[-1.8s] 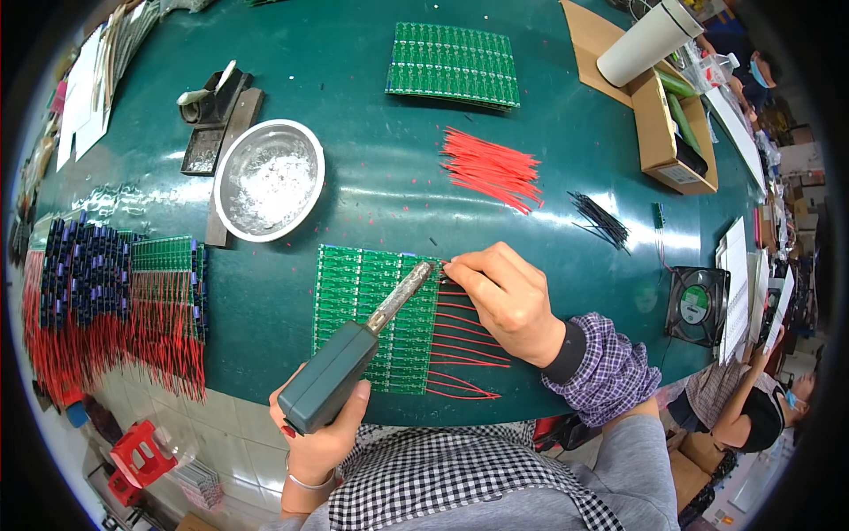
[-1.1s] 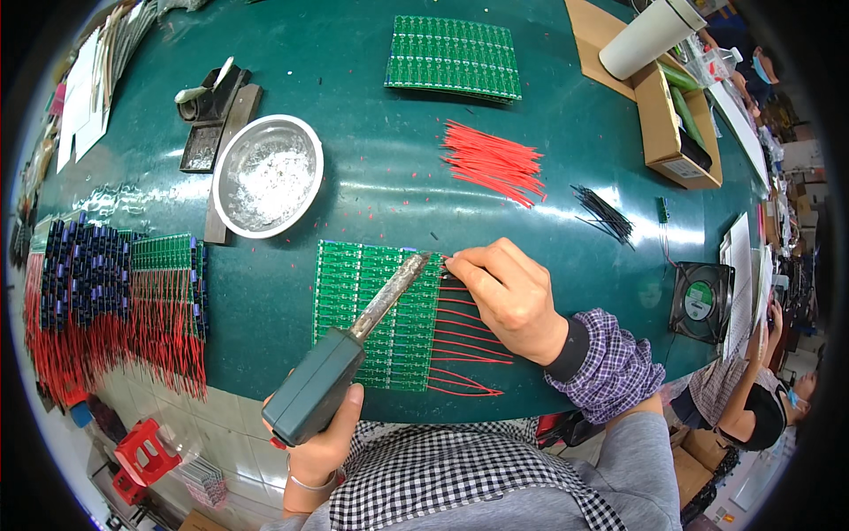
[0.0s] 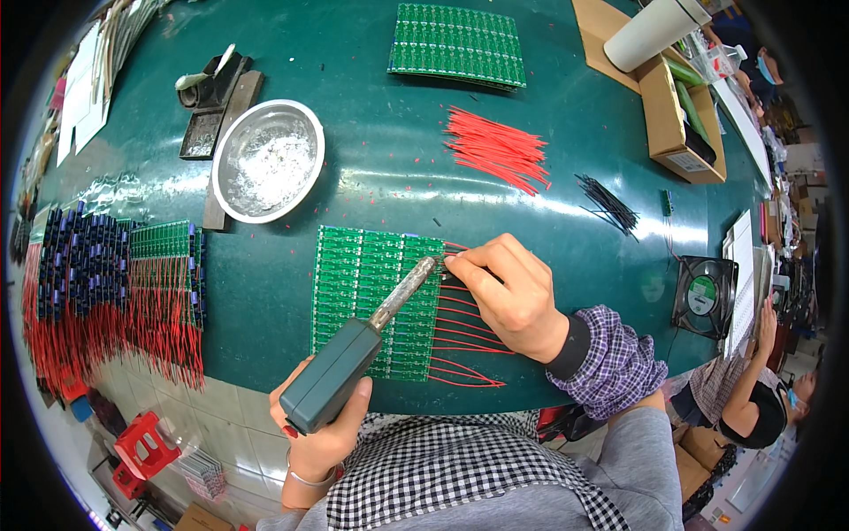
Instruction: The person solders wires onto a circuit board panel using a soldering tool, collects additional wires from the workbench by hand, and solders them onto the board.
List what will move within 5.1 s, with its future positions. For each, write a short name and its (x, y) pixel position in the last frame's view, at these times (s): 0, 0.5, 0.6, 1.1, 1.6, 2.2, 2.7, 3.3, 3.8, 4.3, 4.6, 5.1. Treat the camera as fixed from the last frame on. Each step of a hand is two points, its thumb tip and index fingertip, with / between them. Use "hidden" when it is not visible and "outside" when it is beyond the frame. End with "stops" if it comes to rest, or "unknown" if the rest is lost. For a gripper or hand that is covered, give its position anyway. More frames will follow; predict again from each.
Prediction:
dark green soldering gun: (352, 344) (339, 351) (339, 350) (339, 353) (352, 353) (343, 359) (355, 353) (344, 359) (343, 362) (353, 362) (349, 366) (341, 368)
small bunch of black wires: (446, 268) (446, 270) (446, 270) (448, 284) (446, 285) (446, 284) (447, 283) (448, 283) (448, 297) stops
left hand: (364, 380)/(348, 362) (356, 389)/(337, 370) (357, 389)/(337, 368) (356, 390)/(334, 370) (366, 391)/(349, 372) (357, 394)/(339, 374) (366, 391)/(352, 375) (361, 396)/(342, 375) (359, 397)/(342, 379) (365, 398)/(350, 380) (363, 400)/(350, 384) (358, 404)/(341, 385)

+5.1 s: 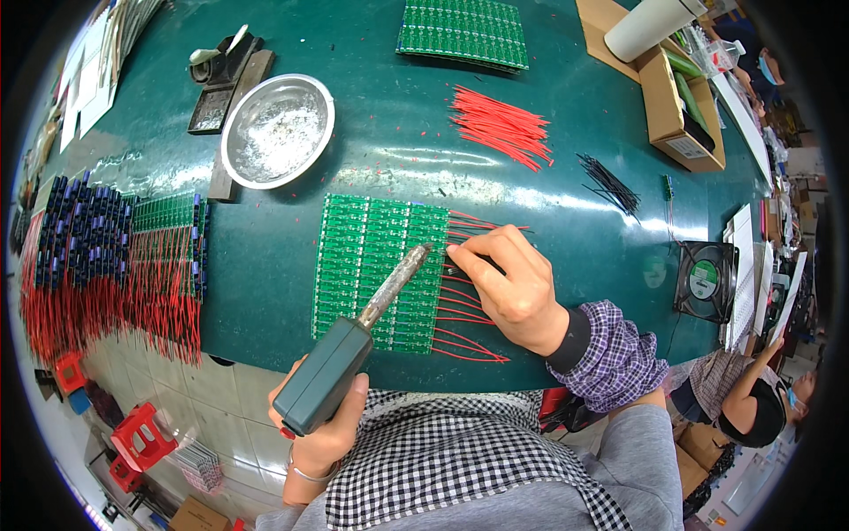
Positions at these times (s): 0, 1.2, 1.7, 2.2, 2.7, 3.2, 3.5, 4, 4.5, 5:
dark green soldering gun: (342, 341) (343, 353) (347, 354) (351, 355) (354, 354) (344, 359) (342, 360) (352, 364) (341, 368) (334, 366)
small bunch of black wires: (451, 267) hidden (456, 286) (454, 290) (451, 287) (452, 288) (454, 294) (454, 296) (455, 299) (464, 313)

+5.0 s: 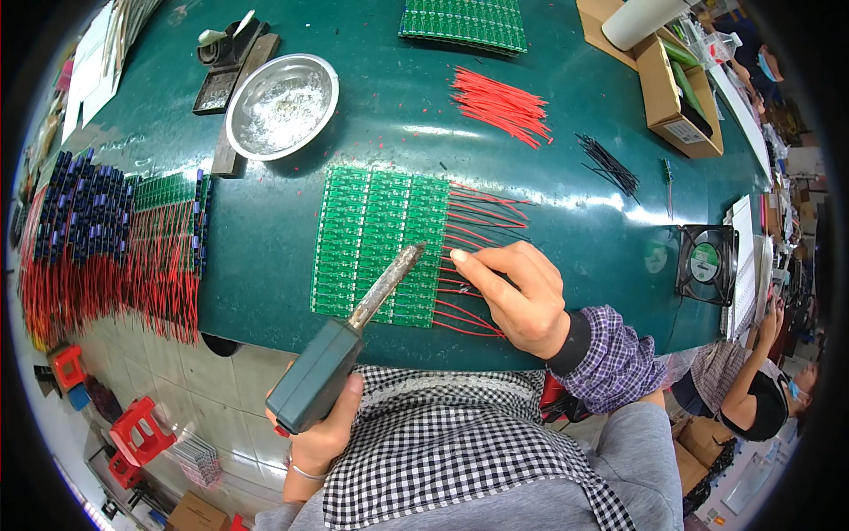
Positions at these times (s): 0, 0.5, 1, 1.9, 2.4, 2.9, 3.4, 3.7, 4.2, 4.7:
dark green soldering gun: (333, 342) (333, 346) (349, 349) (343, 354) (347, 358) (347, 357) (233, 352) (202, 217) (322, 357) (345, 365)
left hand: (355, 379)/(336, 360) (355, 381)/(335, 360) (363, 385)/(349, 367) (358, 390)/(341, 369) (360, 393)/(343, 372) (363, 395)/(347, 377) (275, 380)/(228, 361) (239, 249)/(210, 236) (348, 393)/(324, 372) (359, 401)/(343, 383)
right hand: (476, 285)/(463, 256) (467, 286)/(453, 255) (470, 288)/(462, 267) (469, 286)/(461, 265) (466, 291)/(458, 272) (467, 290)/(458, 271) (470, 292)/(459, 272) (478, 287)/(461, 254) (470, 298)/(459, 281) (468, 301)/(458, 287)

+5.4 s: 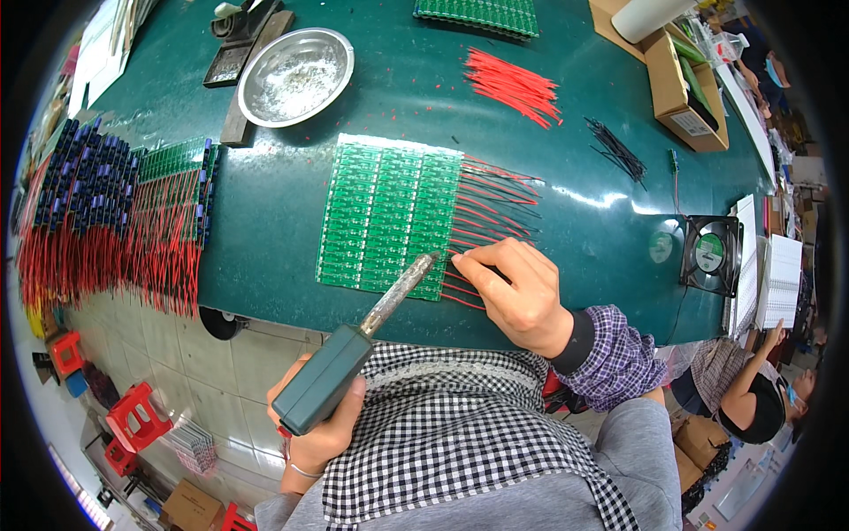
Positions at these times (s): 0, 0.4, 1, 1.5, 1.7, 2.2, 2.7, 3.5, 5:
dark green soldering gun: (342, 349) (345, 346) (356, 342) (271, 315) (148, 237) (275, 306) (345, 355) (340, 362) (344, 365)
left hand: (359, 384)/(342, 366) (359, 384)/(340, 361) (365, 380)/(352, 364) (295, 352)/(260, 329) (219, 263)/(191, 244) (315, 353)/(277, 310) (360, 390)/(343, 373) (357, 395)/(342, 377) (359, 401)/(345, 384)
right hand: (475, 278)/(466, 260) (474, 279)/(466, 260) (474, 280)/(466, 260) (473, 279)/(464, 259) (475, 281)/(466, 261) (477, 275)/(467, 259) (473, 290)/(465, 271) (472, 288)/(465, 269) (468, 288)/(466, 278)

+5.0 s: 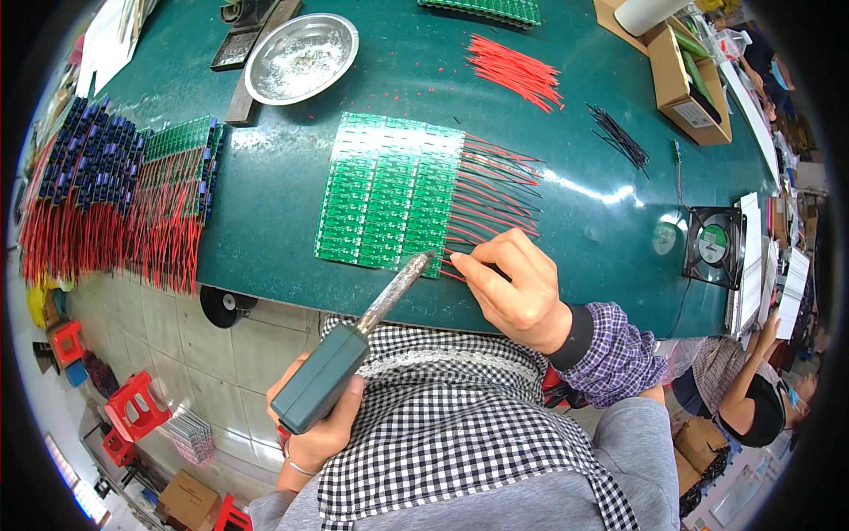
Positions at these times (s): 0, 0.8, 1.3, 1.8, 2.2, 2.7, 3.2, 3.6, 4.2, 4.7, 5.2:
dark green soldering gun: (341, 346) (330, 347) (336, 348) (350, 349) (330, 352) (183, 148) (227, 230) (248, 299) (337, 358) (348, 357) (339, 363)
single black wire: hidden hidden hidden hidden hidden hidden hidden (563, 182) (452, 276) stops
left hand: (355, 384)/(341, 366) (352, 382)/(334, 364) (351, 384)/(336, 365) (359, 385)/(346, 367) (351, 386)/(333, 368) (220, 210)/(202, 196) (263, 268)/(238, 249) (289, 343)/(254, 305) (354, 392)/(338, 372) stops
right hand: (468, 269)/(466, 258) (475, 278)/(466, 258) (466, 277)/(455, 257) (465, 278)/(457, 267) (462, 276)/(458, 266) (482, 264)/(480, 254) (615, 146)/(619, 142) (586, 190)/(584, 184) (455, 280)/(459, 275) stops

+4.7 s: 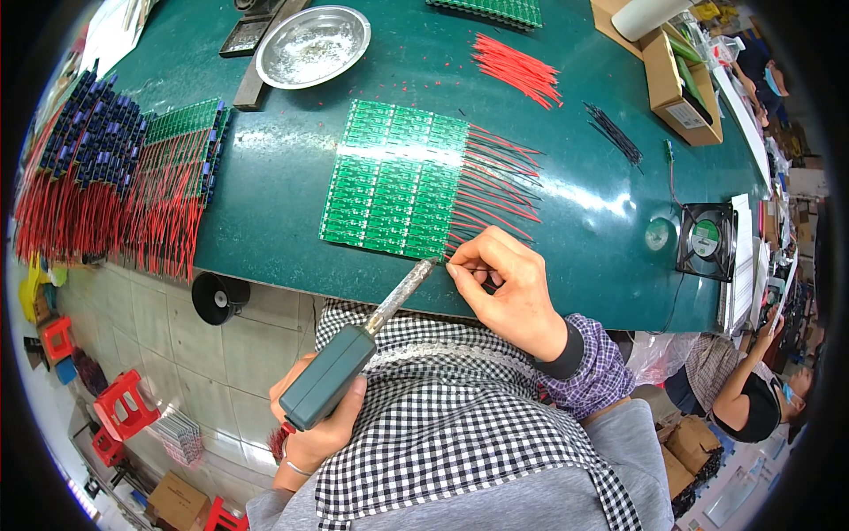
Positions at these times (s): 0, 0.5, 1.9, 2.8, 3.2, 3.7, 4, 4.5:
dark green soldering gun: (348, 346) (338, 353) (240, 215) (282, 193) (275, 199) (268, 195) (269, 186) (281, 184)
small bunch of red wires: hidden hidden (497, 65) (495, 88) (476, 74) (485, 71) (485, 71) (452, 113)
left hand: (357, 385)/(344, 366) (353, 384)/(339, 367) (270, 245)/(245, 223) (315, 232)/(285, 202) (316, 242)/(289, 214) (300, 235)/(265, 199) (299, 231)/(269, 198) (305, 232)/(282, 195)
right hand: (458, 269)/(461, 266) (458, 270)/(460, 267) (518, 89)/(508, 73) (519, 96)/(518, 93) (478, 126)/(482, 121) (502, 121)/(504, 112) (506, 123)/(509, 119) (475, 127)/(469, 107)

